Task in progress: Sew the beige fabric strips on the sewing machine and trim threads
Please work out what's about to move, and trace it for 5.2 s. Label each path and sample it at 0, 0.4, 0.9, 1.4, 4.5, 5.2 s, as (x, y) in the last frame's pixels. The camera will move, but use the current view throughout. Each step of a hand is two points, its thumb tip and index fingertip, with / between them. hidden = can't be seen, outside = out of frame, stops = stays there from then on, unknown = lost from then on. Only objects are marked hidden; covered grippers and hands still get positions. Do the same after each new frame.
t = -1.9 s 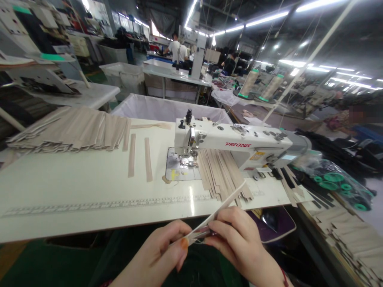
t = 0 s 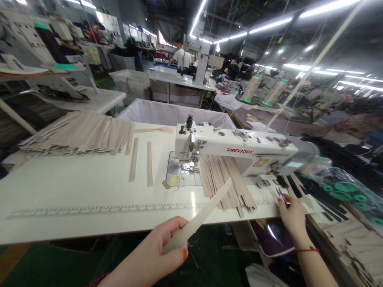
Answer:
pink thread snips: (282, 198) (276, 186) (281, 192) stops
beige fabric strip: (200, 217) (193, 211) (127, 158) (133, 155) (132, 158) (132, 158)
beige fabric strip: hidden hidden hidden hidden (188, 192) (186, 178)
left hand: (191, 255)/(195, 243) (175, 224)/(181, 231) (123, 171)/(121, 164) (156, 177)/(158, 163) (177, 179)/(181, 171) (177, 177)/(180, 172)
right hand: (280, 196)/(281, 195) (276, 188)/(277, 184) unknown

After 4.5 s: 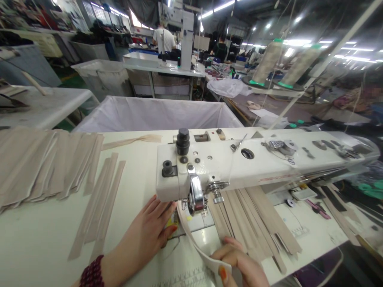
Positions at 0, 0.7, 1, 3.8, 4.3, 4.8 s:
beige fabric strip: (194, 245) (188, 223) (183, 215) (183, 250) (185, 249) (189, 250)
left hand: (174, 222)/(179, 205) (173, 219)/(178, 207) (173, 219)/(178, 208) (169, 236)/(179, 216) (173, 234)/(179, 212) (173, 228)/(179, 210)

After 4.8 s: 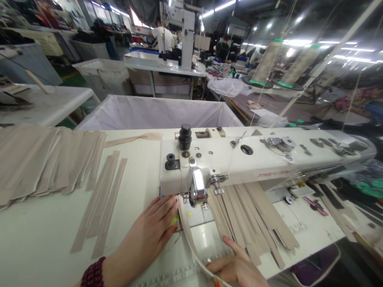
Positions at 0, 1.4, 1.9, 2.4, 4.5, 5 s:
beige fabric strip: (190, 243) (183, 212) (182, 209) hidden (137, 190) (137, 190)
left hand: (174, 223)/(180, 206) (174, 212)/(177, 209) (173, 211)/(178, 209) (173, 187)/(181, 189) (172, 230)/(180, 214) (175, 229)/(181, 209)
right hand: (219, 274)/outside (189, 210)/(190, 213) unknown

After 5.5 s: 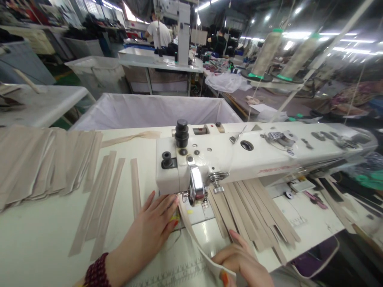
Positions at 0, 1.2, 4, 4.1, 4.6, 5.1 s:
beige fabric strip: (195, 242) (182, 205) (193, 236) (193, 234) (189, 217) (183, 207)
left hand: (173, 218)/(179, 202) (174, 212)/(180, 201) (173, 220)/(180, 203) (173, 217)/(179, 202) (172, 208)/(179, 200) (172, 207)/(180, 199)
right hand: (222, 267)/(225, 280) (189, 209)/(188, 211) (219, 269)/(225, 279) (217, 261)/(221, 270) (206, 226)/(206, 233) (191, 210)/(192, 213)

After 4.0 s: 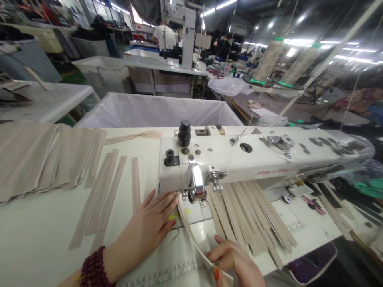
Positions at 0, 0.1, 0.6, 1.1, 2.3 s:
beige fabric strip: (191, 235) (191, 233) (188, 215) (182, 206) hidden
left hand: (172, 218)/(179, 202) (172, 216)/(179, 201) (171, 207)/(178, 200) (171, 205)/(179, 199) (171, 187)/(179, 186)
right hand: (215, 267)/(220, 278) (213, 260)/(217, 268) (204, 225)/(204, 232) (190, 210)/(190, 213) (235, 266)/(230, 239)

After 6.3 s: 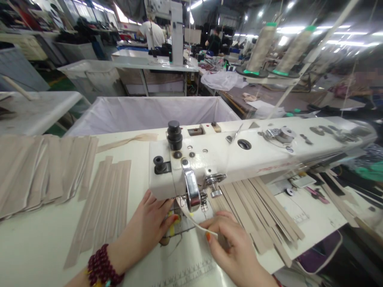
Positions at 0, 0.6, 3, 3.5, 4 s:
beige fabric strip: (193, 221) (185, 210) (189, 255) (193, 258) (197, 248)
left hand: (174, 213)/(178, 201) (174, 212)/(177, 203) (173, 227)/(180, 209) (174, 227)/(181, 208) (173, 219)/(179, 205)
right hand: (210, 233)/(208, 242) (193, 215)/(195, 221) unknown

